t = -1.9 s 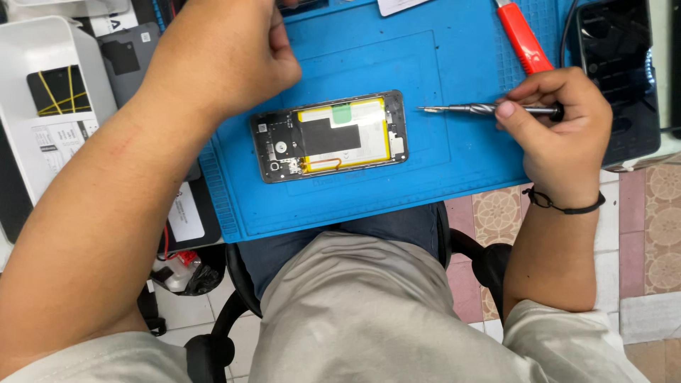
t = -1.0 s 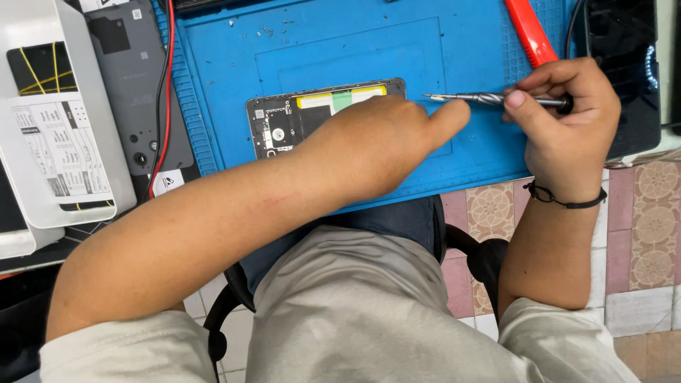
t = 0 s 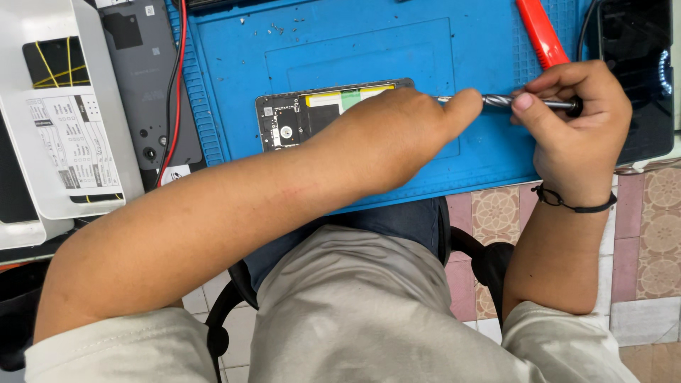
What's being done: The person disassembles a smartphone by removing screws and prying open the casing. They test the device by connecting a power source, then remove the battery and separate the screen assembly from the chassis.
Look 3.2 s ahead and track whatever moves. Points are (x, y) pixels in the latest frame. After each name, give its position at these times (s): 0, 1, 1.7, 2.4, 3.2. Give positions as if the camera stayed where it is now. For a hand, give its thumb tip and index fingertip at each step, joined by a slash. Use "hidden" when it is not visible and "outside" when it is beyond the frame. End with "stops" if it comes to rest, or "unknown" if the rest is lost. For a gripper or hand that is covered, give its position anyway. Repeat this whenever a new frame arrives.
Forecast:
left hand: (430, 139)/(445, 110) (277, 25)/(270, 12) (315, 42)/(317, 23) (321, 39)/(341, 7) (408, 161)/(428, 142)

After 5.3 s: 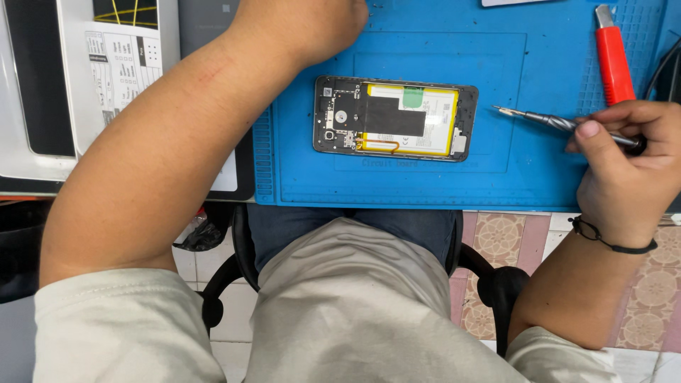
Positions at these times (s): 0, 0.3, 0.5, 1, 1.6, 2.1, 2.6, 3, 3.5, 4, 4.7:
silver precision screwdriver: (568, 127) (574, 129) (576, 126) (575, 121) (575, 120) (564, 129) (575, 139) (362, 136) (333, 132) hidden hidden
opened smartphone with exposed battery: (395, 118) (395, 118) (395, 118) (395, 118) (395, 118) (395, 118) (395, 118) (379, 118) (368, 117) (348, 145) (355, 132)
right hand: (585, 129)/(605, 128) (594, 131)/(611, 131) (594, 133)/(611, 132) (596, 124)/(612, 125) (593, 124)/(615, 123) (583, 130)/(604, 132) (581, 134)/(603, 137) (372, 135)/(369, 115) (351, 135)/(337, 114) (324, 154)/(293, 114) (342, 155)/(324, 121)

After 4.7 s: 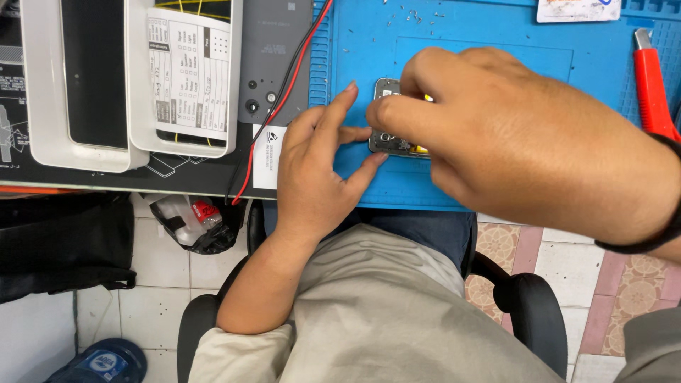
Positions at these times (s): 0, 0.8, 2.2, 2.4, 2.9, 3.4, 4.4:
silver precision screwdriver: hidden (435, 125) (565, 125) (566, 124) (562, 126) (566, 125) (509, 105)
opened smartphone with exposed battery: (404, 133) (424, 121) (452, 120) stops
left hand: (382, 153)/(353, 85) (381, 158)/(363, 95) (374, 134)/(424, 84) (379, 110)/(419, 41) (404, 12)/outside (390, 120)/(434, 58) (374, 110)/(443, 43)
right hand: (418, 151)/(403, 116) (434, 131)/(441, 110) (573, 126)/(593, 124) (572, 128)/(591, 124) (571, 128)/(588, 128) (572, 128)/(591, 127) (522, 105)/(545, 101)

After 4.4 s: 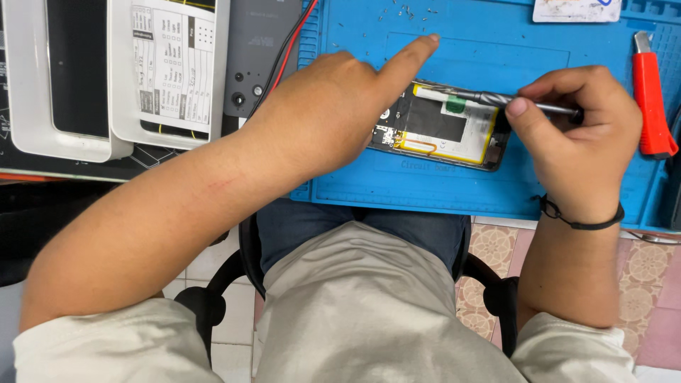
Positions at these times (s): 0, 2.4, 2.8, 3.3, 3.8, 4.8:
silver precision screwdriver: (500, 101) (520, 82) (519, 83) (519, 85) (516, 87) (512, 87)
left hand: (357, 108)/(425, 36) (364, 17)/(367, 9) (356, 81)/(405, 19) (355, 88)/(393, 33) (352, 83)/(395, 39) (355, 61)/(393, 21)
right hand: (513, 101)/(538, 96) (532, 85)/(551, 85) (531, 87)/(551, 86) (529, 83)/(550, 86) (527, 89)/(548, 90) (523, 90)/(544, 90)

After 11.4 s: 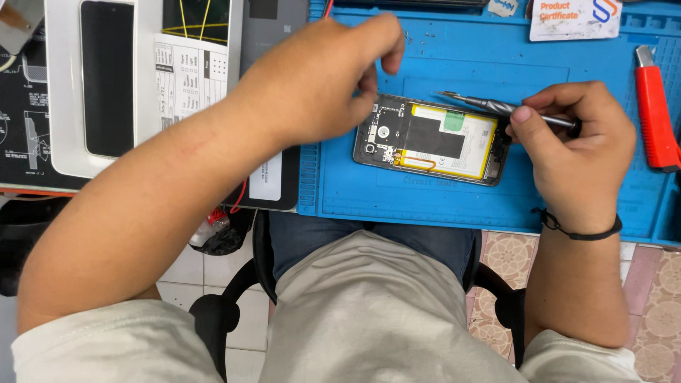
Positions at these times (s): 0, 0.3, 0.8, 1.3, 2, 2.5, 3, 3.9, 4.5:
silver precision screwdriver: (509, 111) (505, 111) (495, 115) (404, 147) (388, 141) (377, 142) (370, 142) (425, 113) (421, 106)
opened smartphone with exposed battery: (432, 139) (432, 139) (432, 139) (412, 133) (403, 132) (395, 128) (386, 131) (423, 135) (424, 137)
left hand: (364, 85)/(381, 61) (370, 127)/(392, 107) (365, 162)/(391, 127) (381, 175)/(338, 95) (378, 170)/(339, 97) (380, 169)/(340, 99) (380, 166)/(342, 104) (382, 169)/(348, 108) (381, 170)/(351, 111)
right hand: (521, 108)/(538, 103) (518, 109)/(535, 105) (502, 116)/(523, 113) (416, 148)/(420, 136) (396, 145)/(404, 132) (389, 153)/(393, 136) (385, 162)/(375, 128) (434, 111)/(436, 108) (428, 93)/(423, 93)

